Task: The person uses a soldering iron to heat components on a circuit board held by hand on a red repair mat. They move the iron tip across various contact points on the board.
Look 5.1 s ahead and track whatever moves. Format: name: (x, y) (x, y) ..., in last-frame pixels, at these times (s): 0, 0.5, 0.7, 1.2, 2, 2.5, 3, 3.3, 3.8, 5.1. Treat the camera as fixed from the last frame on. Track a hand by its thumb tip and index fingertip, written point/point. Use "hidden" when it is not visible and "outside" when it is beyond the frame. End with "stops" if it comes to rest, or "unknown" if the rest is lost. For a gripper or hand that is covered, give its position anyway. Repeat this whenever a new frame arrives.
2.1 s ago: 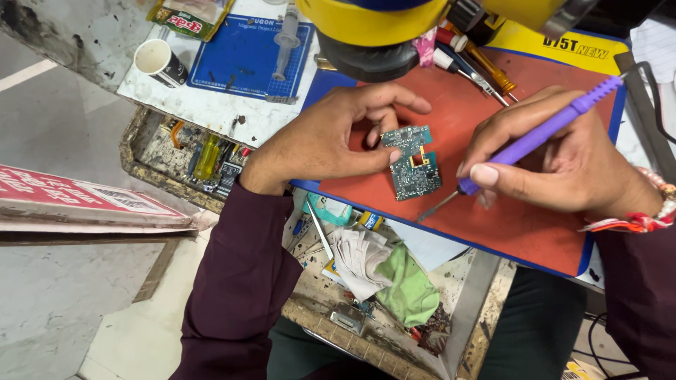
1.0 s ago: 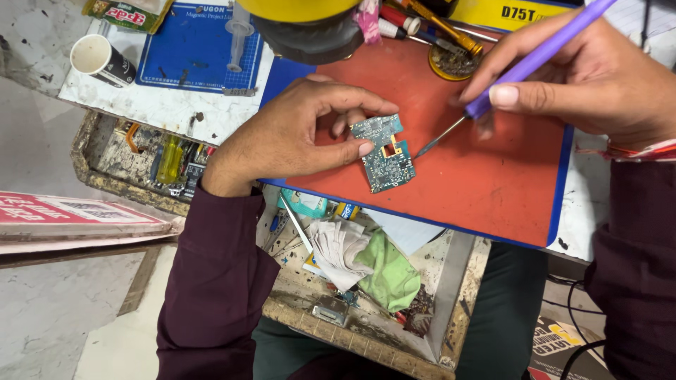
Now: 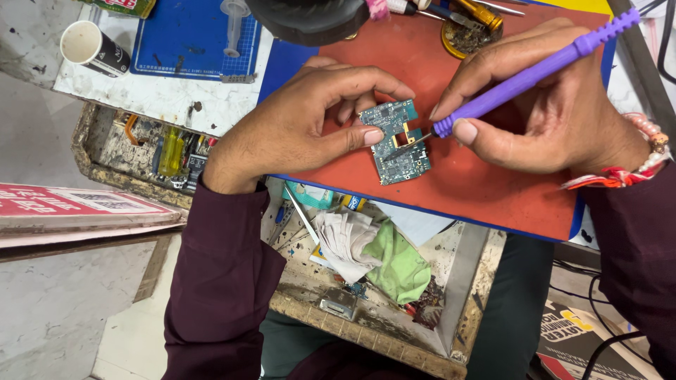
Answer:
purple soldering iron: (507, 90) (502, 97) (502, 96) (497, 92) (497, 93) (495, 94) (499, 94) (499, 99) (503, 106) (506, 108)
right hand: (458, 123)/(446, 110) (452, 131)/(442, 117) (453, 129)/(443, 115) (453, 125)/(445, 113) (451, 123)/(450, 109) (453, 125)/(449, 112) (455, 123)/(453, 111) (457, 128)/(450, 117) (466, 137)/(448, 127) (472, 135)/(450, 129)

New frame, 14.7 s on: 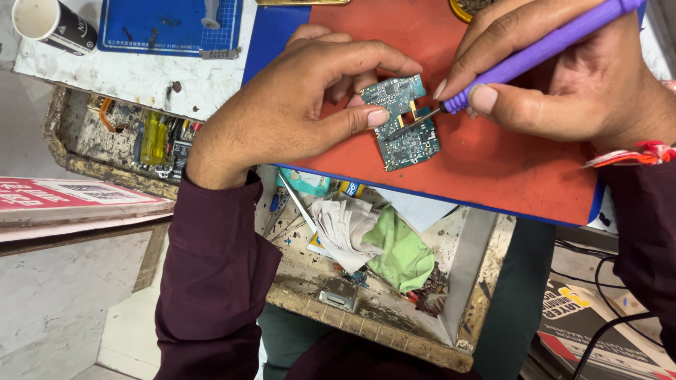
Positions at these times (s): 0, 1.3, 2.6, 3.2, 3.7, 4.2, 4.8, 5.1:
left hand: (387, 127)/(414, 73) (372, 118)/(415, 75) stops

